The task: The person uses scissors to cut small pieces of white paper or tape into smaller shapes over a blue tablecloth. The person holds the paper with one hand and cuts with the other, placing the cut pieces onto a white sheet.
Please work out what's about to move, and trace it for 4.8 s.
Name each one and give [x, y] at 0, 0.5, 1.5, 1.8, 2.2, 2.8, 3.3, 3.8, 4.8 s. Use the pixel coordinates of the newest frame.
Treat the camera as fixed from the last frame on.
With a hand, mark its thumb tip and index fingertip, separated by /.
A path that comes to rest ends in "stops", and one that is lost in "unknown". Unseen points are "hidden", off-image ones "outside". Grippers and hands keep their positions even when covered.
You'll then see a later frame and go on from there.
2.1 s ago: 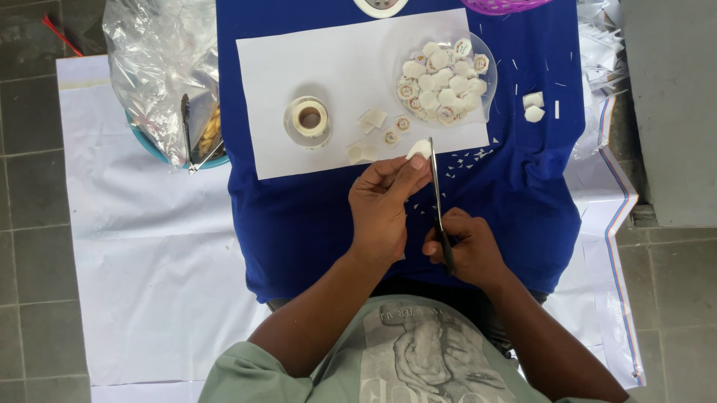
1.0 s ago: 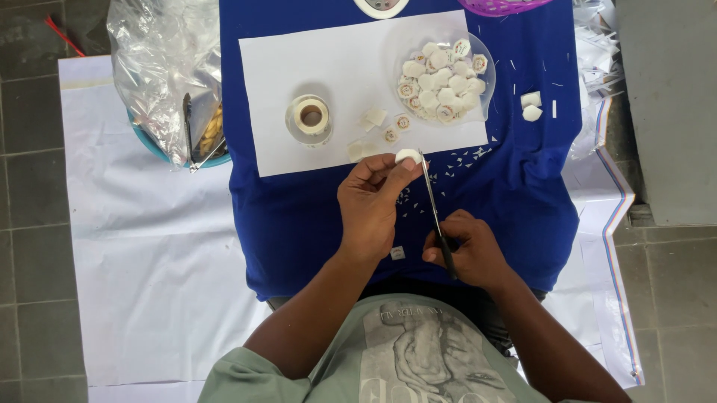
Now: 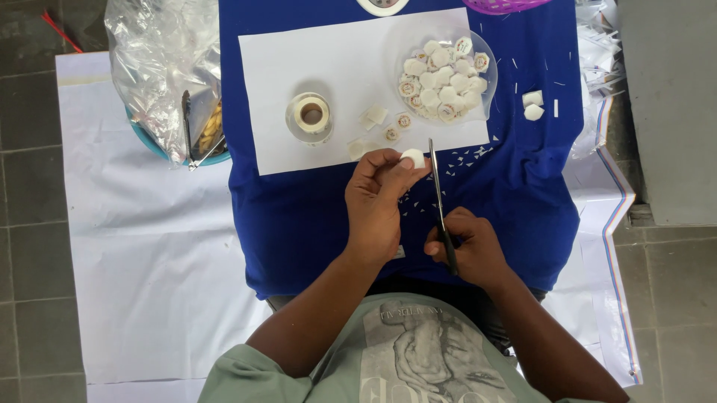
black-handled scissors: [441, 215] [438, 219] [451, 207] [468, 202] [455, 207] [450, 210] [447, 202] stops
small white paper piece: [412, 159] [417, 152] [417, 136] [450, 94] [450, 94] [450, 94] hidden hidden hidden
small white paper piece with round stamp: [392, 134] [392, 134] [392, 134] [391, 139] [390, 146] [388, 154] [424, 138] [426, 134] [426, 128]
left hand: [412, 162]/[404, 154] [415, 160]/[410, 158] [414, 144]/[406, 137] [434, 89]/[436, 75] [407, 156]/[399, 126] [404, 155]/[405, 148] [427, 128]/[423, 128] [426, 124]/[424, 125] [426, 130]/[418, 116]
right hand: [420, 246]/[431, 248] [418, 254]/[423, 247] [424, 232]/[430, 235] [445, 224]/[445, 237] [432, 226]/[439, 234] [431, 231]/[437, 239] [427, 234]/[433, 231] stops

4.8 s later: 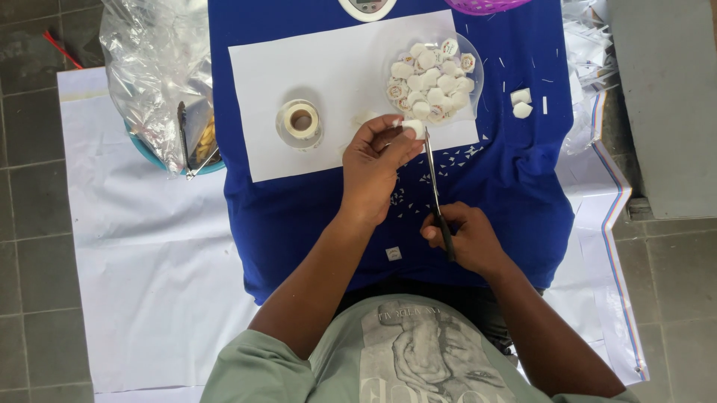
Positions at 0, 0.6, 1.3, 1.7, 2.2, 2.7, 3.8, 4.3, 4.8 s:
black-handled scissors: [437, 201] [443, 199] [441, 202] [440, 202] [441, 202] [437, 205] [437, 203] [438, 206] [457, 194]
small white paper piece with round stamp: [412, 130] [416, 132] [415, 138] [414, 139] [401, 139] [411, 137] [410, 138] [414, 141] [423, 112]
left hand: [411, 132]/[404, 119] [420, 135]/[416, 135] [422, 140]/[417, 140] [419, 142]/[414, 138] [405, 139]/[403, 133] [417, 138]/[410, 136] [406, 142]/[402, 139] [410, 142]/[406, 141] [421, 118]/[408, 114]
right hand: [418, 230]/[423, 229] [422, 230]/[426, 230] [423, 233]/[431, 237] [425, 232]/[435, 238] [425, 229]/[434, 235] [420, 235]/[430, 237] [418, 235]/[425, 233] [419, 236]/[428, 238] [434, 216]/[440, 225]

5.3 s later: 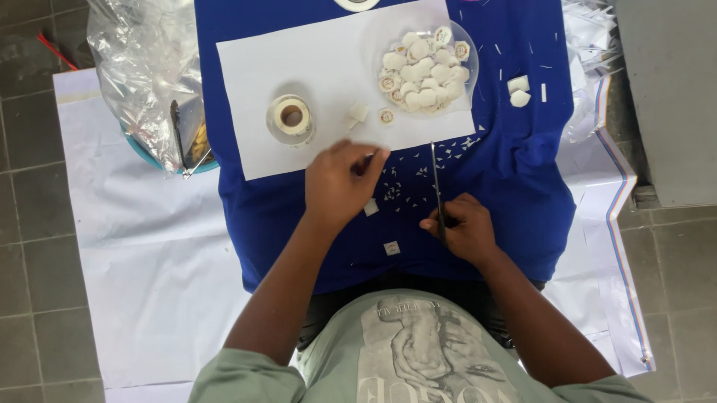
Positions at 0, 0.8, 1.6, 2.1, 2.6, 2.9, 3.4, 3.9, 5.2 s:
small white paper square: hidden [377, 180] [407, 136] [402, 133] [408, 141] stops
left hand: [384, 150]/[377, 149] [376, 181]/[371, 181] [414, 142]/[409, 138] [401, 135]/[401, 127] [402, 141]/[403, 128] [402, 141]/[400, 126] [397, 141]/[396, 125] [402, 142]/[394, 132] [409, 148]/[392, 119]
right hand: [421, 222]/[431, 222] [418, 227]/[428, 232] [422, 233]/[428, 235] [427, 232]/[435, 232] [424, 242]/[428, 238] [420, 243]/[426, 239] [417, 246]/[425, 242] [418, 239]/[430, 242] [420, 241]/[425, 237]

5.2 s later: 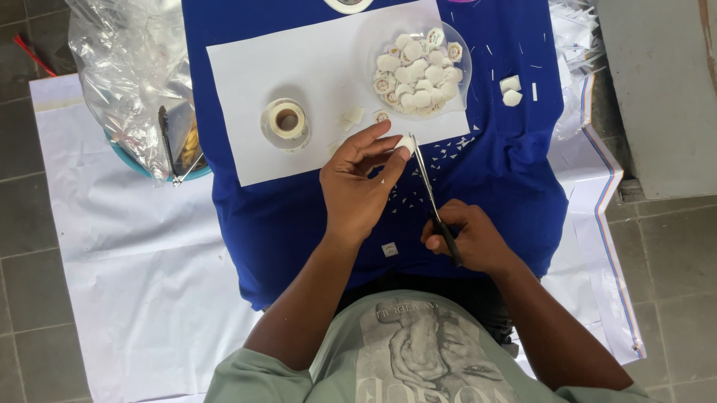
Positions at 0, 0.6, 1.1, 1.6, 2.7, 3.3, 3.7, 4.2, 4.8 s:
black-handled scissors: [434, 207] [435, 202] [434, 217] [428, 227] [431, 221] [431, 223] [431, 222] [433, 220] [459, 195]
small white paper square: [406, 146] [400, 147] [397, 166] [383, 184] [383, 176] [385, 178] [385, 177] [387, 173] [400, 115]
left hand: [408, 152]/[389, 124] [399, 148]/[390, 135] [397, 166]/[380, 135] [379, 181]/[370, 148] [379, 177]/[369, 141] [381, 179]/[373, 140] [383, 178]/[373, 139] [381, 171]/[369, 134] [397, 110]/[381, 90]
right hand: [420, 243]/[424, 240] [420, 238]/[430, 240] [423, 258]/[433, 251] [422, 267]/[443, 263] [425, 262]/[445, 264] [424, 267]/[444, 264] [424, 264]/[445, 263] [427, 262]/[445, 262] [445, 220]/[448, 231]

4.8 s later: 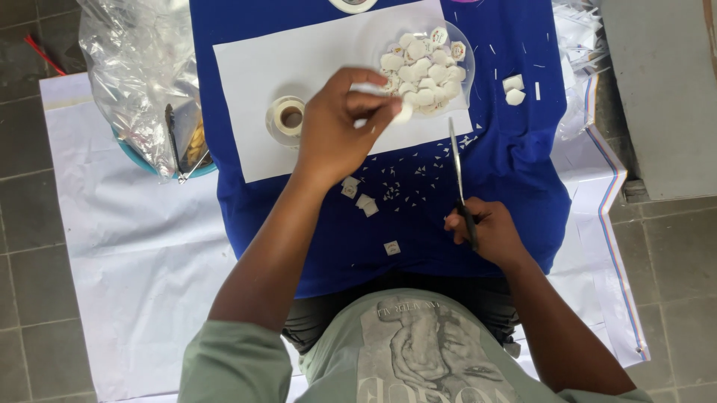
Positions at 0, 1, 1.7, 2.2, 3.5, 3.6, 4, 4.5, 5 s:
black-handled scissors: [460, 193] [439, 205] [432, 216] [435, 217] [440, 215] stops
small white paper square: [365, 203] hidden [390, 172] [401, 167] [408, 164] [407, 163] [400, 163] [399, 156] [404, 160]
left hand: [399, 105]/[383, 86] [362, 208]/[365, 204] [389, 169]/[386, 167] [408, 167]/[402, 170] [408, 159]/[391, 158] [407, 159]/[390, 158] [402, 158]/[401, 145] [399, 156]/[391, 150] [404, 158]/[394, 154]
right hand: [447, 217]/[450, 229] [423, 224]/[436, 232] [421, 253]/[426, 244] [428, 258]/[432, 253] [427, 254]/[434, 246] [428, 251]/[440, 251] [426, 244]/[442, 250] [425, 246]/[430, 241] [430, 253]/[431, 246]

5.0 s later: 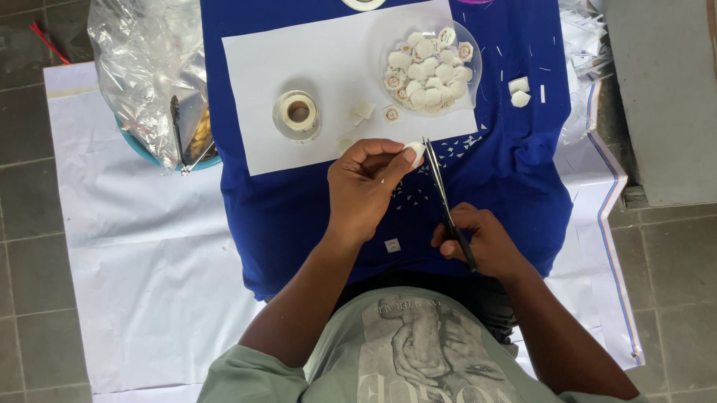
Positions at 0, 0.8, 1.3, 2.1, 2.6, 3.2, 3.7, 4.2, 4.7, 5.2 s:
black-handled scissors: [446, 209] [445, 207] [441, 212] [439, 213] [458, 192] [471, 158] [462, 192] [463, 194] [459, 191] [448, 195]
small white paper square: [413, 154] [412, 158] [408, 153] [408, 155] [403, 125] hidden hidden hidden hidden hidden
small white printed paper square: [392, 245] [392, 245] [392, 245] [392, 245] [392, 245] [392, 245] [392, 245] [392, 245] [394, 245] [410, 211]
left hand: [412, 153]/[402, 149] [413, 153]/[410, 144] [411, 155]/[405, 155] [414, 156]/[410, 158] [403, 130]/[399, 127] [518, 199]/[514, 205] [491, 334]/[496, 332] [469, 334]/[486, 321] [393, 251]/[394, 236] [414, 219]/[415, 200]
right hand: [434, 250]/[435, 244] [429, 246]/[435, 244] [426, 250]/[430, 242] [423, 252]/[434, 247] [437, 223]/[443, 223] [436, 213]/[440, 216] [437, 210]/[440, 217] [437, 214]/[442, 221] [433, 209]/[438, 215] [429, 215]/[434, 221]

